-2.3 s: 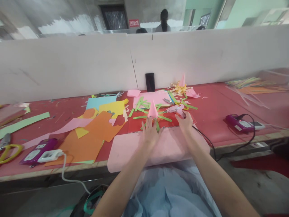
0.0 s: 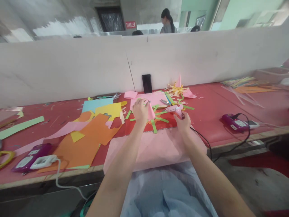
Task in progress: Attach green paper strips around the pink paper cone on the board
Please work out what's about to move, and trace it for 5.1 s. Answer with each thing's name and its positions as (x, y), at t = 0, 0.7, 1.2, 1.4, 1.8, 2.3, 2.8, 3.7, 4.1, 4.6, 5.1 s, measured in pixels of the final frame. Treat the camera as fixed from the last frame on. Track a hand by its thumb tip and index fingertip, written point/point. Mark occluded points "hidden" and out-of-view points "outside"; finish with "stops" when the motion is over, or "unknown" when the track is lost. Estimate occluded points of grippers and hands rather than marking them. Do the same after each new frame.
pink hot glue gun: (177, 109) (176, 109) (176, 109) (176, 109) (176, 109) (176, 109) (175, 109) (171, 111) stops
left hand: (147, 102)/(147, 100) (147, 97)/(147, 98) (149, 102)/(150, 101) (147, 106)/(146, 103) (151, 124)/(149, 122) (153, 124)/(151, 122) stops
right hand: (175, 115)/(180, 112) (175, 114)/(180, 111) (175, 115)/(179, 111) (175, 115)/(180, 111) (175, 115)/(180, 111) (175, 115)/(179, 111) (174, 115)/(179, 111) (170, 117)/(174, 113) stops

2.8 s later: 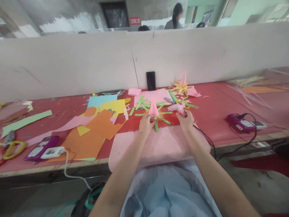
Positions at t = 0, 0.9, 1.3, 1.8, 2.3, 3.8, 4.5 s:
pink hot glue gun: (179, 107) (174, 109) (173, 110) (172, 110) (172, 110) (168, 111) (168, 110)
right hand: (178, 113)/(182, 109) (173, 114)/(178, 111) (172, 115)/(176, 112) (171, 116)/(175, 112) (172, 115)/(176, 112) (169, 116)/(171, 113) (171, 116)/(171, 112)

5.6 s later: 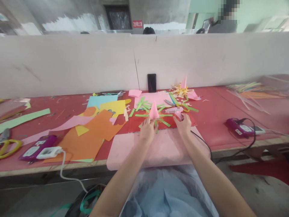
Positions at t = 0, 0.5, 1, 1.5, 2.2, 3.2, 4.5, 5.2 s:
pink hot glue gun: (176, 111) (177, 111) (177, 111) (177, 111) (176, 111) (184, 110) (206, 118) (206, 118)
left hand: (157, 125)/(156, 121) (158, 125)/(155, 122) (156, 125)/(155, 121) (154, 124)/(154, 121) (154, 124)/(154, 121) (154, 124)/(155, 120) (153, 124)/(153, 120) (145, 122)/(149, 118)
right hand: (175, 116)/(179, 114) (175, 117)/(180, 114) (175, 116)/(180, 114) (175, 116)/(180, 114) (175, 117)/(179, 114) (182, 114)/(187, 114) (159, 124)/(156, 122) (159, 126)/(155, 122)

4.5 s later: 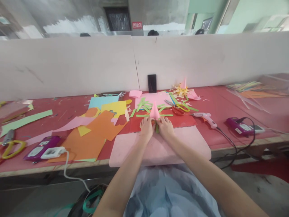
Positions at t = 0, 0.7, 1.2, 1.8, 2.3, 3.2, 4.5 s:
left hand: (154, 124)/(154, 120) (146, 122)/(150, 118) (145, 119)/(147, 117) (148, 123)/(144, 118) stops
right hand: (159, 124)/(156, 121) (159, 126)/(156, 122) (158, 124)/(157, 123) (177, 109)/(178, 108) (177, 106)/(176, 107) (171, 102)/(172, 103) unknown

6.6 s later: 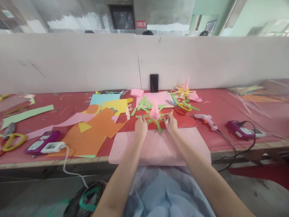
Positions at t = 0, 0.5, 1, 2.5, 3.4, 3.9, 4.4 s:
thin green paper strip: (156, 116) (157, 117) (161, 118) (160, 120) (163, 119) stops
right hand: (165, 118)/(164, 116) (166, 118)/(164, 117) (168, 118)/(167, 116) (164, 124)/(160, 122) (168, 119)/(169, 118) (172, 119)/(172, 117) (175, 117)/(177, 115)

